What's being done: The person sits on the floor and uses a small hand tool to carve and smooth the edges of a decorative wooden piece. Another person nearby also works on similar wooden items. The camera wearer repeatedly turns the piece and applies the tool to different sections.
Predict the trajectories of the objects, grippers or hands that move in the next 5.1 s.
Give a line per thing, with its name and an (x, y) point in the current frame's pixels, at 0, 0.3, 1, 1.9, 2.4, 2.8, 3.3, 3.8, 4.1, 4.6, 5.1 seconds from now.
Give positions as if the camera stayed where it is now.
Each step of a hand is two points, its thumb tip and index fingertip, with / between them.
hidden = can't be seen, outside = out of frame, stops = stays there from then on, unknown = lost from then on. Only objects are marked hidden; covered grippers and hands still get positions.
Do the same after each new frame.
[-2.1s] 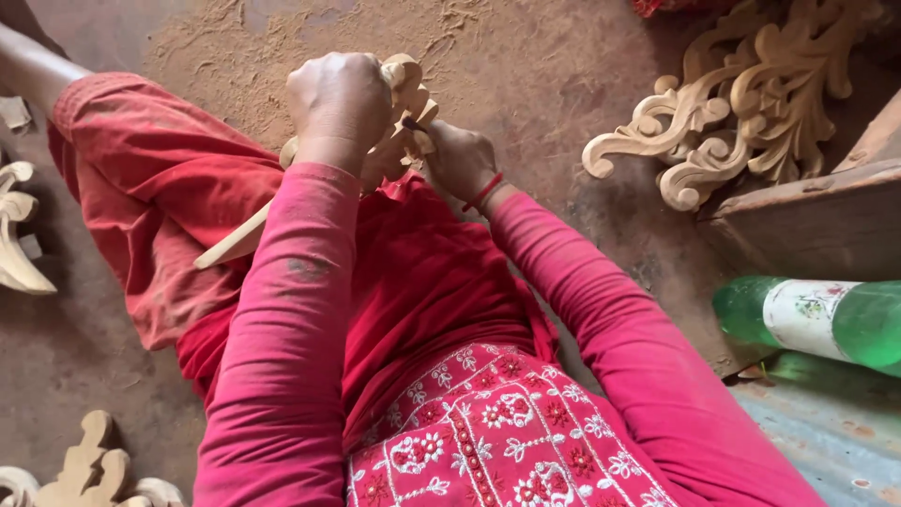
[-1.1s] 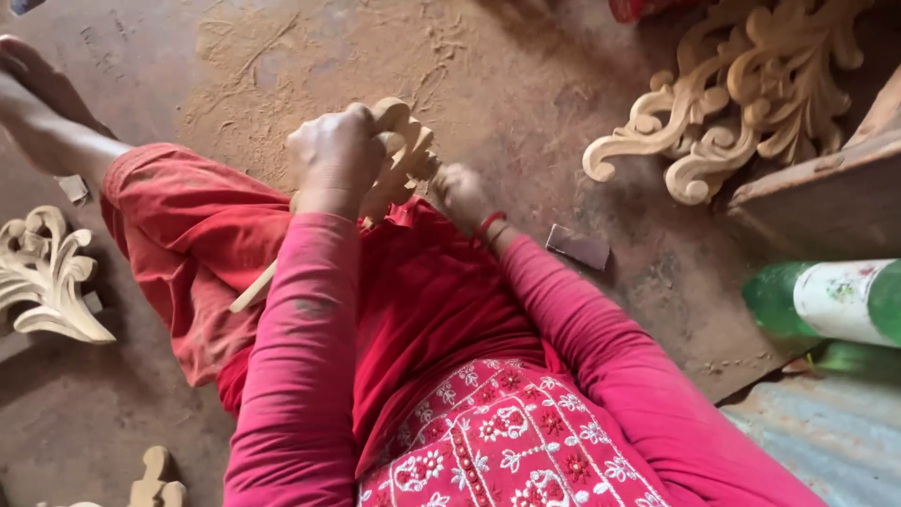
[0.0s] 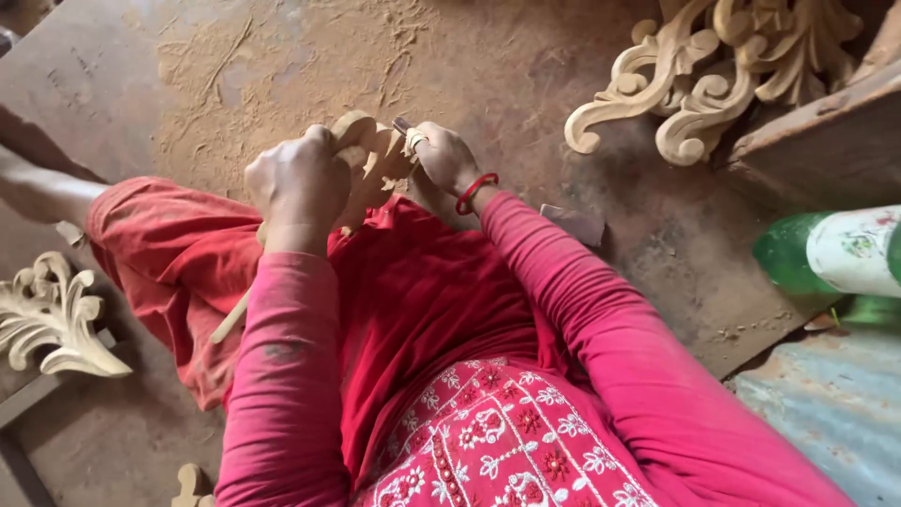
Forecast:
carved wooden scroll piece: (366, 172) (357, 170) (361, 172) (369, 163) (367, 169) (375, 170) (369, 170) (360, 179) (350, 179) (356, 176) (366, 171)
narrow folded sandpaper strip: (403, 127) hidden hidden hidden (403, 141) (412, 125) (471, 164) (529, 201) (563, 224) stops
wide brown sandpaper piece: (574, 224) (574, 224) (574, 224) (574, 224) (574, 224) (574, 224) (574, 224) (574, 224) (557, 223) (541, 231) (472, 190)
left hand: (359, 148)/(334, 151) (338, 159)/(327, 157) (340, 149)/(337, 148) (369, 152)/(347, 153) (363, 156)/(344, 156) (376, 160)/(352, 161) (349, 155)/(337, 159) (318, 151)/(327, 142) (312, 145)/(311, 140) (323, 147)/(321, 147) (359, 147)/(340, 150)
right hand: (415, 130)/(413, 135) (386, 147)/(375, 145) (395, 146)/(399, 149) (406, 128)/(411, 133) (411, 153)/(417, 155) (421, 134)/(428, 145) (395, 180)/(395, 189) (565, 213)/(567, 177) (558, 220)/(559, 204) (541, 241)/(550, 216) (469, 191)/(470, 173)

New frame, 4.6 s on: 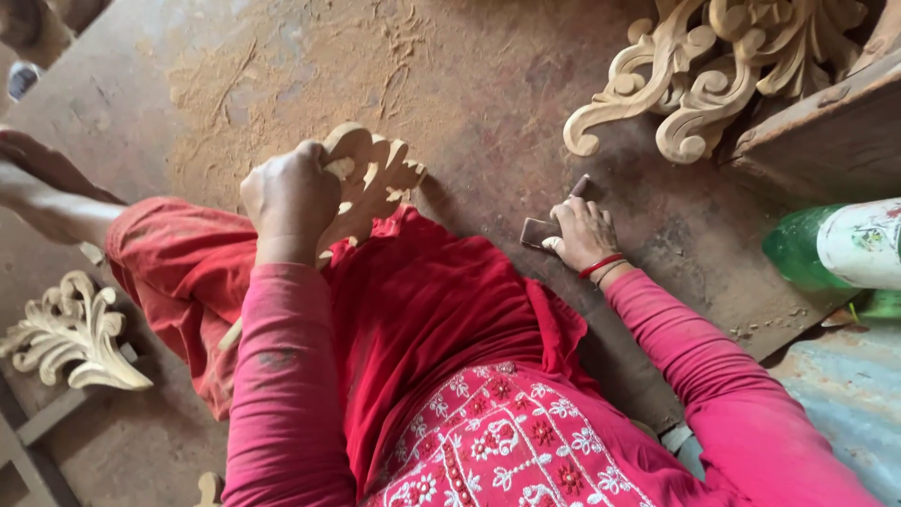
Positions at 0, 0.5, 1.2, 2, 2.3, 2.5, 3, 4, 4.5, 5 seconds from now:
carved wooden scroll piece: (359, 187) (368, 183) (367, 184) (362, 216) (365, 210) (374, 205) (372, 184) (357, 207) (360, 176) (372, 115)
wide brown sandpaper piece: (542, 235) (467, 199) (396, 156) (409, 157) (281, 220) (275, 209) (102, 257) outside (139, 183) (215, 20)
left hand: (326, 161)/(324, 160) (360, 160)/(342, 163) (359, 162)/(342, 168) (352, 230)/(347, 207) (365, 217)/(359, 199) (379, 206)/(367, 203) (361, 203)/(349, 190) (375, 213)/(352, 210) (333, 233)/(313, 226) (376, 138)/(356, 117)
right hand: (547, 244)/(555, 218) (472, 197)/(472, 179) (403, 150)/(415, 149) (456, 134)/(461, 125) (378, 177)/(403, 149) (400, 143)/(420, 137) (380, 109)/(391, 84) (331, 189)/(357, 154) (336, 66)/(368, 56) outside

